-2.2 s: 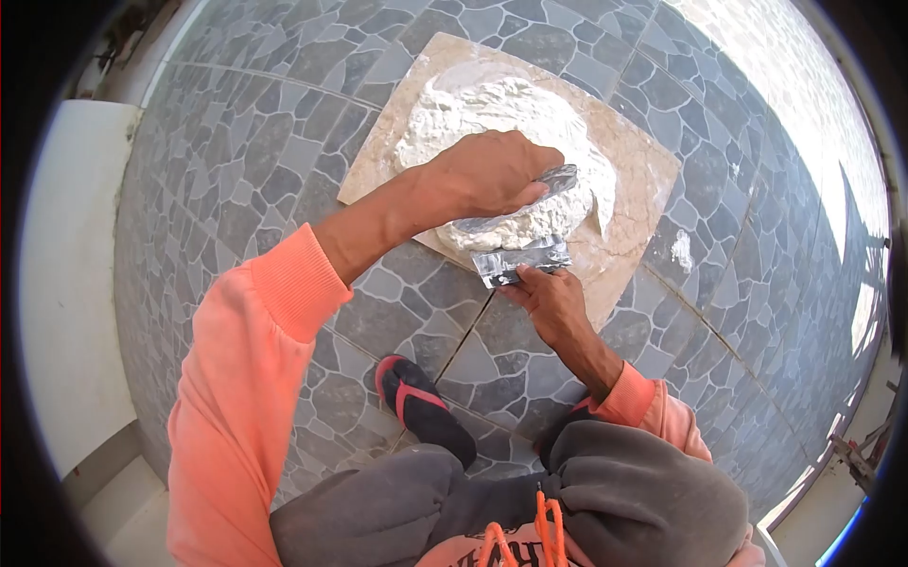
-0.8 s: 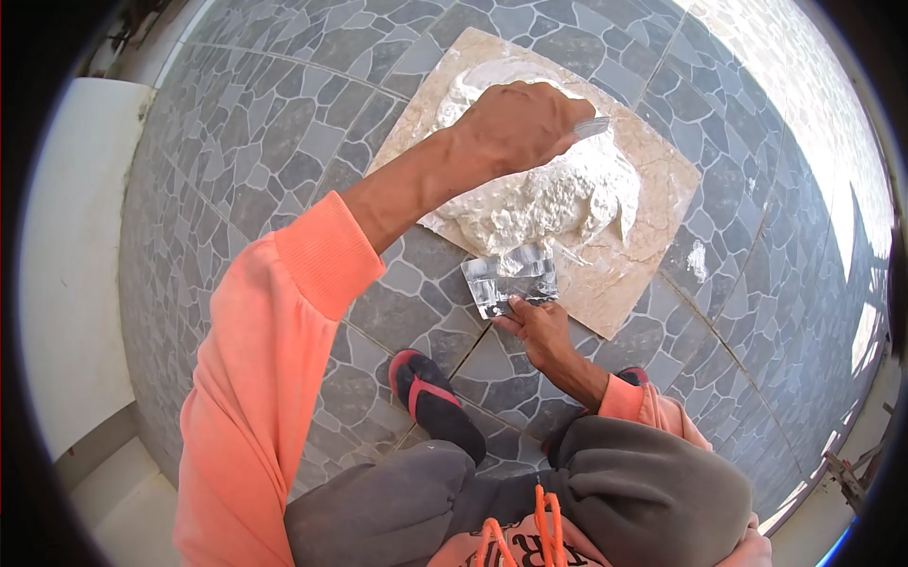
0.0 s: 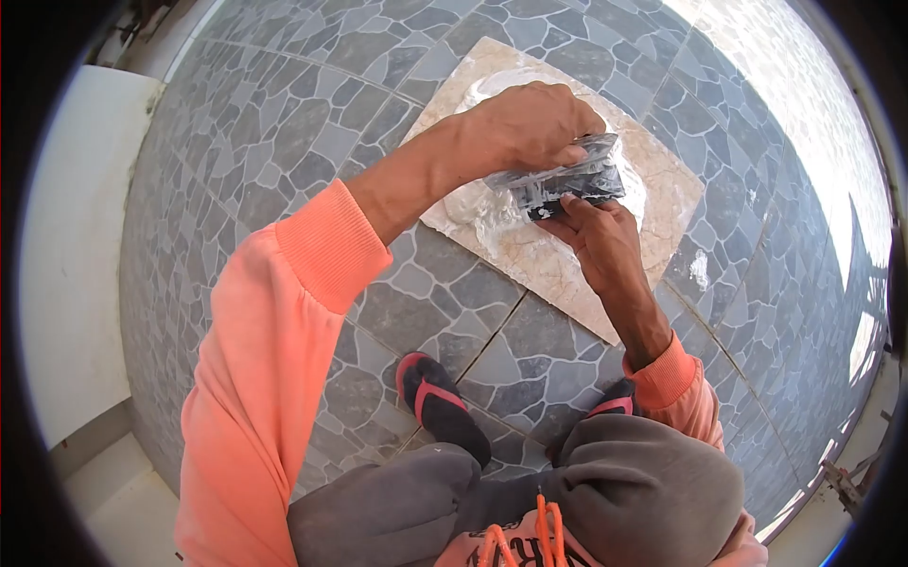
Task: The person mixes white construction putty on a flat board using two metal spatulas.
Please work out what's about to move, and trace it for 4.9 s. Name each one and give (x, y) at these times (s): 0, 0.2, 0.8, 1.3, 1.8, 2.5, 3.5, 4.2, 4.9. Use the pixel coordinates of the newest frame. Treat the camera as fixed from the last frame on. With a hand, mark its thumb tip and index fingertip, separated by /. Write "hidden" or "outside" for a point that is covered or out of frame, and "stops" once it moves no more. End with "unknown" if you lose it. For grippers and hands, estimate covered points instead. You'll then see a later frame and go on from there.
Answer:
shiny silver metal spatula: (556, 164) (579, 172) (585, 130) (612, 163) (608, 210) (593, 143) (575, 160) (598, 172) (583, 159)
dark metal spatula with black grip: (573, 190) (592, 204) (642, 311) (582, 261) (578, 234) (666, 264) (676, 207) (639, 187) (672, 246)
left hand: (580, 156)/(583, 138) (583, 159)/(584, 141) (581, 137)/(579, 112) (616, 166)/(605, 146) (609, 203)/(597, 191) (605, 138)/(583, 126) (590, 129)/(566, 127) (613, 136)/(591, 138) (595, 126)/(575, 126)
right hand: (569, 195)/(558, 192) (596, 207)/(583, 205) (651, 322)/(645, 322) (587, 267)/(579, 263) (590, 230)/(576, 228) (672, 269)/(666, 272) (694, 215)/(685, 216) (644, 184)/(636, 183) (688, 250)/(679, 251)

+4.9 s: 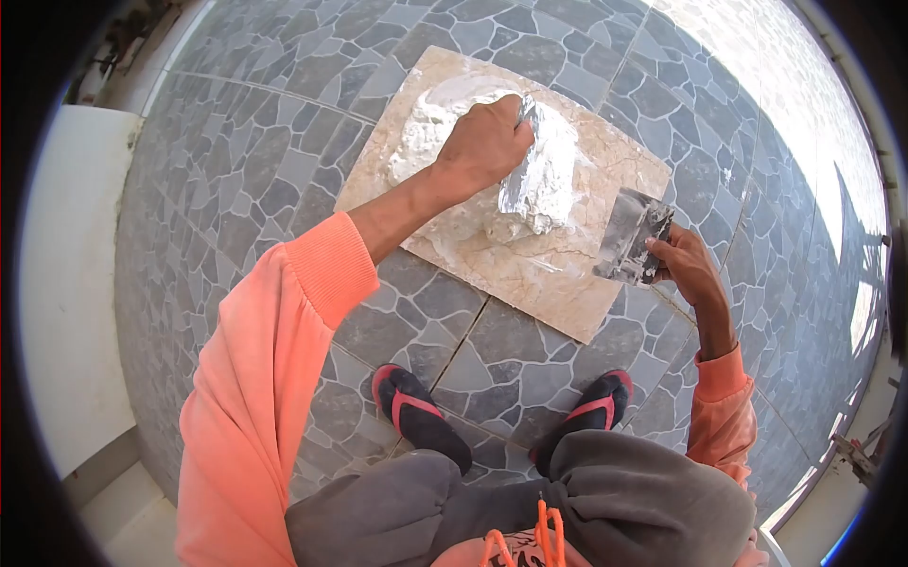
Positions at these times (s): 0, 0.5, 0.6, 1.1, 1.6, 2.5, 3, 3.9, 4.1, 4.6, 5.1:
shiny silver metal spatula: (521, 159) (521, 165) (525, 175) (536, 175) (505, 149) (528, 142) (492, 152) (494, 170) (516, 170) (528, 155) (471, 127)
dark metal spatula with black grip: (633, 237) (541, 262) (541, 249) (550, 203) (622, 238) (588, 180) (638, 134) (597, 150) (586, 150) (567, 147) (613, 119)
left hand: (528, 124)/(510, 126) (538, 142)/(515, 133) (540, 160)/(519, 146) (546, 160)/(529, 147) (519, 130)/(494, 124) (530, 139)/(511, 133) (503, 113)/(482, 112) (499, 131)/(479, 138) (519, 128)/(502, 136) (522, 110)/(506, 111) (460, 90)/(447, 108)
right hand: (650, 239)/(642, 241) (553, 267)/(548, 263) (552, 249)/(546, 244) (559, 202)/(553, 205) (637, 242)/(632, 245) (605, 178)/(597, 182) (662, 127)/(661, 122) (607, 147)/(598, 145) (594, 147)/(582, 144) (581, 139)/(568, 138) (629, 109)/(625, 111)

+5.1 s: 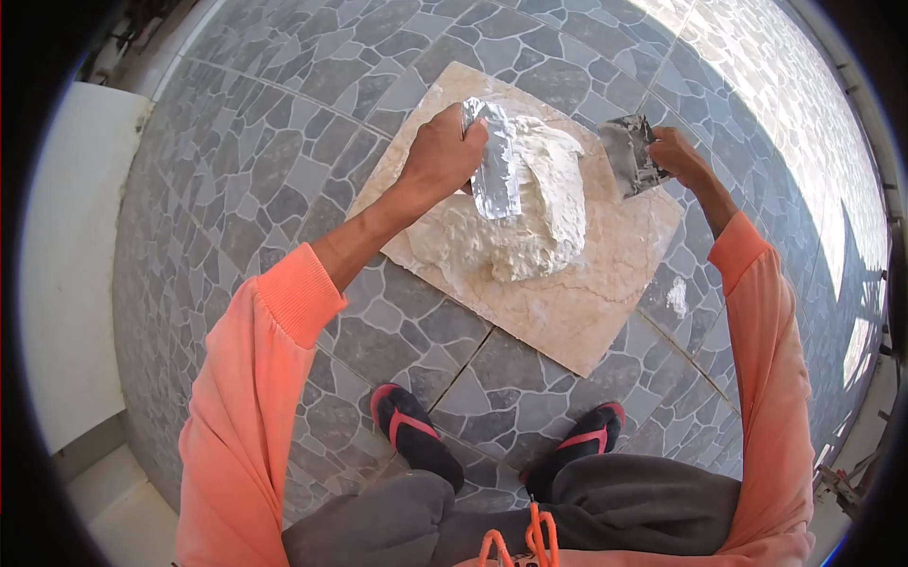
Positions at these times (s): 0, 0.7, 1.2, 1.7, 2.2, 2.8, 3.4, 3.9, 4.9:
shiny silver metal spatula: (494, 162) (547, 160) (495, 158) (434, 151) (428, 164) (508, 152) (459, 168) (383, 182) (416, 178)
dark metal spatula with black grip: (633, 156) (567, 138) (593, 114) (587, 106) (537, 113) (527, 137) (539, 103) (484, 90) (501, 160)
left hand: (486, 122)/(470, 137) (529, 121)/(519, 132) (474, 124)/(473, 138) (408, 117)/(411, 132) (403, 131)/(408, 144) (482, 129)/(493, 138) (437, 144)/(445, 150) (351, 165)/(363, 164) (392, 151)/(400, 155)
right hand: (650, 148)/(645, 149) (577, 134)/(568, 133) (613, 107)/(601, 103) (601, 91)/(597, 90) (553, 102)/(544, 98) (539, 126)/(526, 121) (560, 85)/(543, 80) (493, 73)/(483, 67) (544, 149)/(520, 141)

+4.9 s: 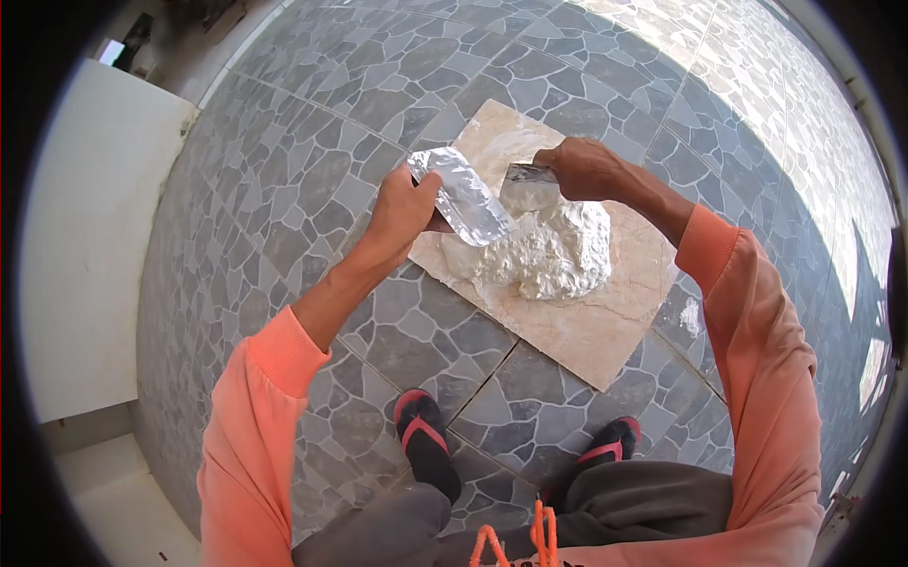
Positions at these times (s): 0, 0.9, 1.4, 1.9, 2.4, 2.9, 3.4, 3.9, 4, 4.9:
shiny silver metal spatula: (461, 196) (565, 161) (588, 171) (547, 148) (545, 145) (530, 211) (553, 198) (561, 175) (556, 169) (535, 163)
dark metal spatula with black grip: (531, 186) (678, 178) (547, 320) (468, 326) (459, 276) (489, 249) (521, 245) (442, 297) (442, 297) (472, 234)
left hand: (443, 171)/(448, 176) (575, 135)/(564, 132) (597, 156)/(598, 137) (550, 133)/(548, 112) (544, 133)/(547, 108) (506, 203)/(526, 193) (514, 190)/(536, 187) (534, 164)/(549, 155) (529, 162)/(542, 151) (506, 150)/(523, 144)
right hand: (567, 177)/(547, 170) (707, 167)/(705, 177) (554, 337)/(558, 334) (462, 337)/(468, 337) (448, 279)/(452, 279) (483, 253)/(491, 243) (515, 254)/(513, 249) (432, 307)/(435, 305) (429, 306)/(431, 307) (468, 226)/(471, 224)

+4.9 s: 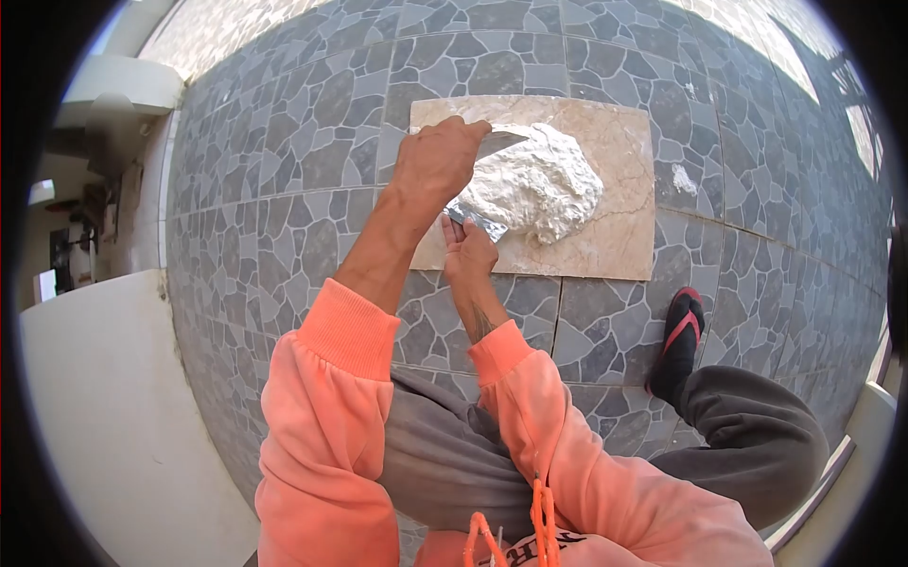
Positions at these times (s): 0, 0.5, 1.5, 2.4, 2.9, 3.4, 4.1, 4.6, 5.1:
shiny silver metal spatula: (497, 143) (536, 147) (584, 139) (568, 166) (563, 136) (580, 158) (559, 146) (546, 140) (557, 148)
dark metal spatula with black grip: (475, 221) (522, 187) (588, 269) (568, 195) (623, 254) (581, 206) (593, 264) (521, 224) (551, 184)
left hand: (469, 147)/(477, 132) (502, 147)/(516, 135) (553, 139)/(562, 132) (544, 171)/(548, 160) (541, 143)/(539, 134) (561, 164)/(558, 154) (536, 157)/(539, 146) (527, 147)/(524, 134) (536, 151)/(534, 147)
right hand: (468, 218)/(469, 214) (532, 187)/(531, 178) (598, 276)/(592, 271) (573, 195)/(564, 194) (634, 262)/(631, 258) (584, 205)/(574, 202) (604, 270)/(602, 268) (535, 225)/(531, 220) (555, 179)/(550, 182)

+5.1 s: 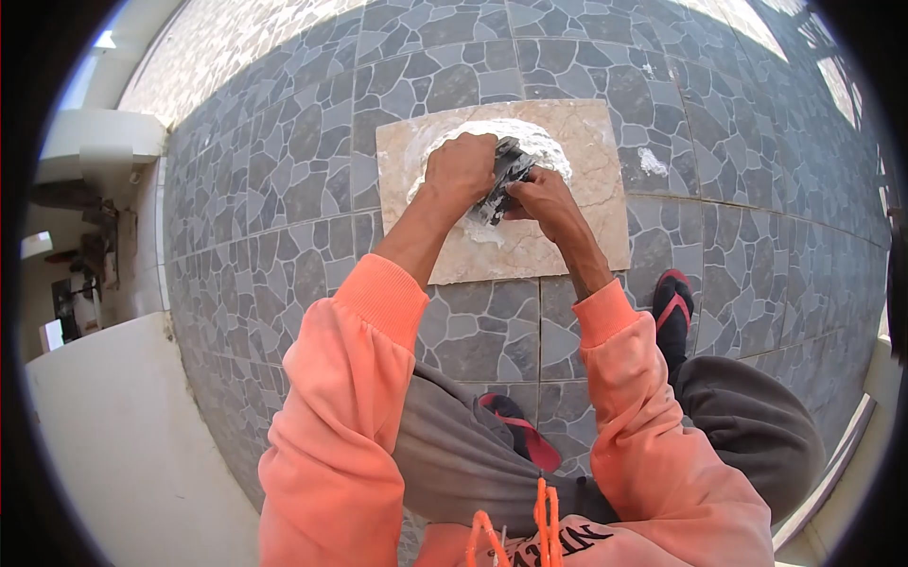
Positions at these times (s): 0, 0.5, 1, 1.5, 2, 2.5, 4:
shiny silver metal spatula: (504, 153) (503, 143) (507, 168) (489, 151) (491, 153) (520, 153) (528, 172)
dark metal spatula with black grip: (504, 189) (596, 245) (508, 200) (600, 217) (595, 211) (552, 174) (552, 150)
left hand: (483, 160)/(482, 156) (477, 164)/(480, 149) (488, 174)/(487, 167) (466, 165)/(467, 156) (472, 165)/(469, 158) (515, 142)/(504, 139) (500, 197)/(513, 178)
right hand: (506, 184)/(503, 187) (609, 249)/(606, 249) (515, 196)/(510, 197) (613, 223)/(611, 222) (610, 214)/(609, 215) (565, 168)/(561, 175) (607, 135)/(590, 132)

